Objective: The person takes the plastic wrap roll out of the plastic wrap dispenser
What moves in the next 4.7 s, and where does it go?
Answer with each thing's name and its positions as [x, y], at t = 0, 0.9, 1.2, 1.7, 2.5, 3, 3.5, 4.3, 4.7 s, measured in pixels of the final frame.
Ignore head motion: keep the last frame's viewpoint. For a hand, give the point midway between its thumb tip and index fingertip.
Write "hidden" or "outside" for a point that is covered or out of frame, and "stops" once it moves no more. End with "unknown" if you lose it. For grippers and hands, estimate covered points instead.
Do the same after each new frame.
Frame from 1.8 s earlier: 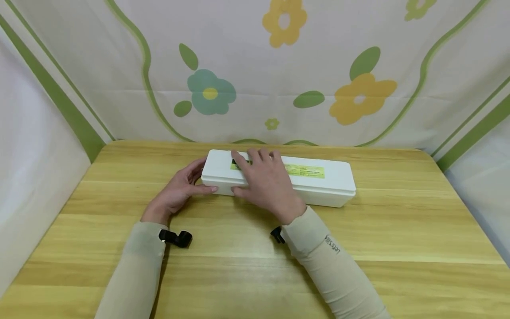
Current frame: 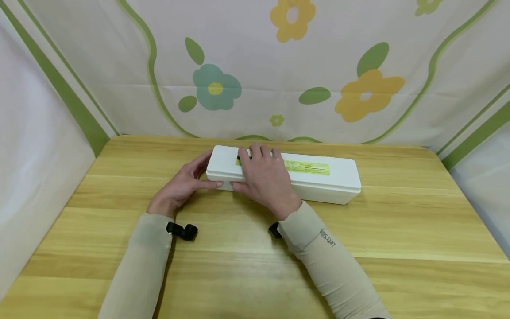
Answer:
right hand: [238, 168] [235, 166] [234, 165] [235, 166] [274, 171] [318, 176] [319, 178] stops

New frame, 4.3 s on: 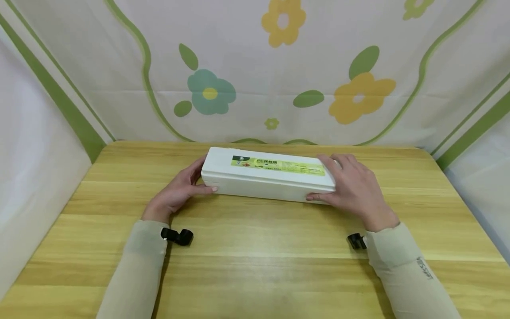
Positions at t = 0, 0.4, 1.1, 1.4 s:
right hand: [314, 181] [315, 182] [311, 180] [298, 178]

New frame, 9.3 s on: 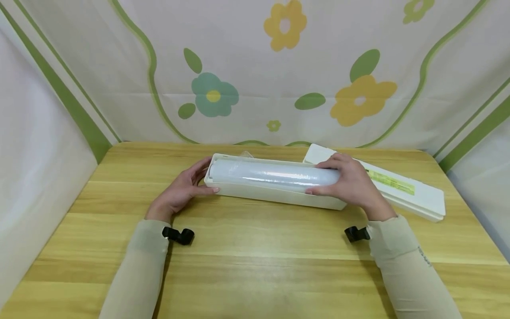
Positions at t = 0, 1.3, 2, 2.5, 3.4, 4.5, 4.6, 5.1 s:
plastic wrap roll: [280, 176] [283, 174] [284, 173] [287, 175] [290, 176] [306, 175] [308, 175] [307, 184]
right hand: [312, 183] [307, 179] [307, 177] [311, 178] [309, 180] [336, 180] [339, 181] [344, 190]

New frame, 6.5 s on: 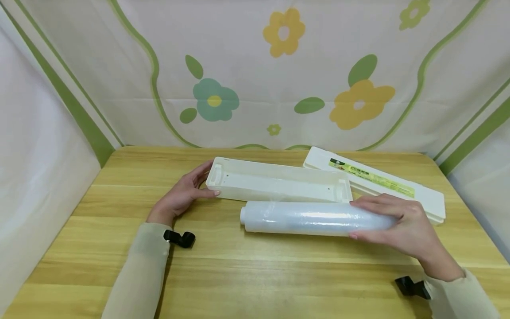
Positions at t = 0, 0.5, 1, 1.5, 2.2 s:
plastic wrap roll: [322, 219] [328, 218] [333, 221] stops
right hand: [358, 225] [363, 222] [366, 224] [369, 224] [367, 220]

